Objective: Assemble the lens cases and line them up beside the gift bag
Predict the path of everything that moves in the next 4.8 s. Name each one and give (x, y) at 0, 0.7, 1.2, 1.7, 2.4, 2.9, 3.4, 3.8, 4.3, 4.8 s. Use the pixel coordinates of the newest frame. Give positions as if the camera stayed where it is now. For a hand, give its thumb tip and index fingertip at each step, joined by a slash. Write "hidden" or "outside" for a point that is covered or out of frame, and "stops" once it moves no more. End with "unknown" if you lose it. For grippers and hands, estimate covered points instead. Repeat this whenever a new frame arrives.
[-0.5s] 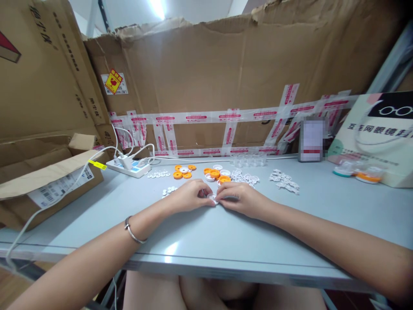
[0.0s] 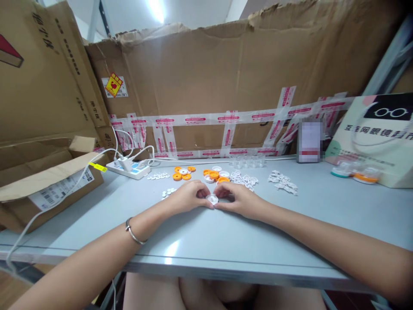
white round case base: (213, 200) (215, 184) (226, 177) (227, 177) (229, 177) (229, 178) (229, 178) (229, 179) (227, 180) (226, 183)
orange case ring: (214, 175) (214, 175) (212, 172) (215, 173) (218, 173) (220, 174) (222, 177) (222, 178) stops
left hand: (215, 208)/(209, 200) (215, 191)/(214, 184) (214, 178)/(215, 175) (215, 175)/(216, 165) (221, 179)/(220, 172) (222, 182)/(220, 172) (223, 184)/(222, 174) (223, 184)/(223, 175) (221, 185)/(221, 180) (220, 188)/(220, 185)
right hand: (215, 205)/(214, 200) (217, 190)/(215, 179) (223, 183)/(222, 175) (223, 183)/(222, 177) (226, 184)/(220, 171) (226, 185)/(219, 174) (226, 186)/(216, 174) (224, 186)/(216, 174) (225, 188)/(216, 180) (223, 191)/(223, 184)

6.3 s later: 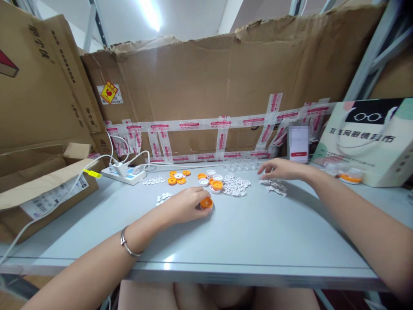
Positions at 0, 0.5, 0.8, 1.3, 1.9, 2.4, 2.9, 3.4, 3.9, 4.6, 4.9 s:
white lens holder stem: hidden hidden (233, 167) (213, 182) (196, 171) (203, 176) (203, 177) (203, 179) (207, 180) (210, 187) (210, 188)
white lens basket flap: hidden hidden hidden hidden hidden hidden hidden (231, 176) (215, 179) (213, 187) (213, 188)
left hand: (208, 209)/(209, 208) (213, 212)/(213, 204) (219, 194)/(217, 175) (212, 183)/(216, 184) (204, 173)/(203, 175) (209, 180)/(207, 181) (208, 180)/(207, 182) (207, 182)/(212, 177) (211, 184)/(214, 188) (216, 191)/(212, 196) (215, 192)/(212, 197)
right hand: (262, 178)/(260, 176) (259, 172)/(262, 173) (232, 160)/(231, 164) (215, 182)/(214, 184) (233, 166)/(234, 166) (225, 184)/(224, 184) (223, 184)/(222, 184) (228, 179)/(229, 182) (218, 179)/(218, 182) (214, 184)/(217, 188) (213, 191)/(208, 185)

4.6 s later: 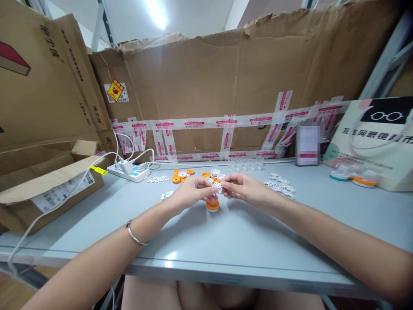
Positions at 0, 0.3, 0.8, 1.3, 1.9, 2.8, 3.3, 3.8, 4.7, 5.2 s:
white lens basket flap: hidden hidden hidden hidden hidden (233, 180) (222, 178) (220, 183) stops
left hand: (221, 190)/(217, 195) (220, 191)/(217, 196) (220, 195)/(219, 197) (219, 198)/(218, 197) (218, 187)/(217, 188) (212, 185)/(215, 183) (214, 185)/(218, 180) (213, 185)/(218, 177) (214, 185)/(217, 187) (215, 185)/(216, 186)
right hand: (219, 183)/(222, 187) (218, 190)/(213, 184) (220, 189)/(217, 185) (219, 194)/(216, 188) (218, 190)/(219, 190) (230, 180)/(230, 182) (223, 181)/(220, 175) (220, 187)/(216, 180) stops

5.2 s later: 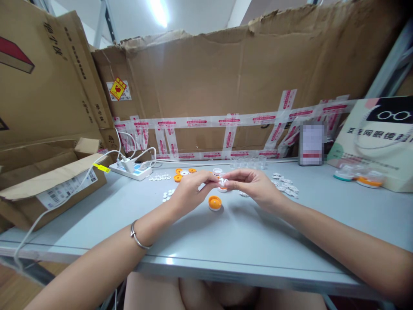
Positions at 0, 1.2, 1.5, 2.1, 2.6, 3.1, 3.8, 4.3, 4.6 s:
white round case base: (215, 208) (215, 208) (215, 208) (216, 199) (216, 199) (217, 199) (217, 198) (212, 190) (211, 188)
orange case ring: (215, 202) (215, 202) (215, 202) (216, 195) (216, 194) (217, 195) (218, 194) (212, 186) (211, 183)
white lens holder stem: (221, 182) (221, 184) (220, 187) (216, 188) (217, 189) (217, 189) (218, 188) (212, 180) (212, 177)
white lens basket flap: (223, 181) (223, 183) (223, 186) (216, 188) (218, 189) (217, 189) (218, 188) (213, 179) (212, 177)
left hand: (218, 184)/(219, 185) (219, 190)/(220, 185) (218, 199)/(217, 186) (218, 202)/(214, 195) (221, 201)/(215, 195) (220, 201)/(215, 197) (222, 201)/(218, 194) (219, 194)/(215, 186) (218, 190)/(215, 183)
right hand: (224, 184)/(222, 181) (222, 187)/(227, 174) (221, 189)/(229, 180) (218, 189)/(214, 187) (217, 190)/(215, 191) (218, 189)/(216, 193) (217, 189)/(216, 188) (240, 162)/(237, 157) (236, 167)/(233, 165)

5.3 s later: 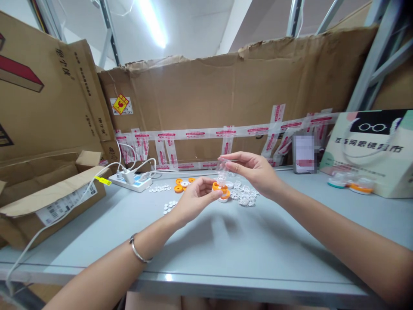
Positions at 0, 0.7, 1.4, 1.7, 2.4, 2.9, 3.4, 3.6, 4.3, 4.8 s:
white round case base: (217, 192) (216, 190) (213, 187) (214, 189) (213, 188) (215, 190) (213, 190) (209, 188) (209, 188) (212, 193)
clear plastic case cover: (223, 166) (219, 175) (218, 176) (219, 177) (218, 177) (218, 177) (216, 177) (214, 175) (215, 177) (217, 182)
left hand: (223, 191)/(219, 185) (222, 189)/(216, 183) (219, 190)/(213, 177) (222, 191)/(216, 180) (220, 189)/(217, 184) (221, 189)/(216, 186) (221, 189)/(210, 186) (218, 188)/(209, 182) (217, 190)/(204, 183) (220, 196)/(211, 187)
right hand: (226, 165)/(221, 159) (220, 177)/(217, 173) (221, 176)/(218, 171) (219, 181)/(221, 175) (221, 179)/(221, 174) (221, 174)/(217, 173) (221, 173)/(214, 170) (217, 183)/(211, 168) (214, 183)/(219, 170) (214, 189)/(214, 178)

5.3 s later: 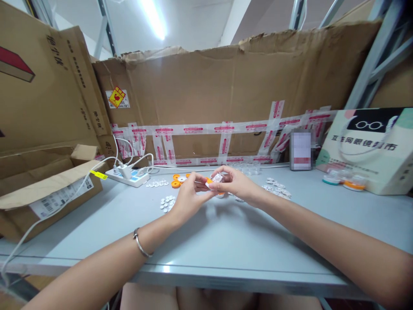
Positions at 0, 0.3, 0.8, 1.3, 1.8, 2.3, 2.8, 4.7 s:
white round case base: (209, 186) (209, 184) (208, 188) (216, 191) (220, 192) (216, 192) (215, 195) (318, 182)
orange case ring: (211, 183) (211, 181) (211, 185) (218, 188) (222, 187) (216, 189) (215, 192) (318, 178)
white lens holder stem: (217, 178) (218, 177) (218, 182) (222, 182) (225, 180) (219, 178) (215, 181) hidden
white lens basket flap: (217, 178) (218, 177) (220, 181) (222, 182) (226, 179) (219, 176) (216, 179) hidden
clear plastic case cover: (217, 178) (218, 177) (219, 182) (222, 181) (226, 179) (219, 177) (216, 180) (318, 172)
left hand: (218, 191)/(207, 183) (216, 188)/(209, 181) (214, 192)/(210, 181) (220, 197)/(217, 187) (219, 195)/(220, 186) (210, 191)/(212, 191) (212, 193)/(209, 197) (190, 173)/(190, 171)
right hand: (209, 186)/(213, 178) (212, 185)/(212, 179) (211, 189)/(210, 183) (217, 185)/(211, 188) (221, 185)/(218, 181) (219, 189)/(215, 172) (219, 193)/(213, 179) (311, 166)/(318, 160)

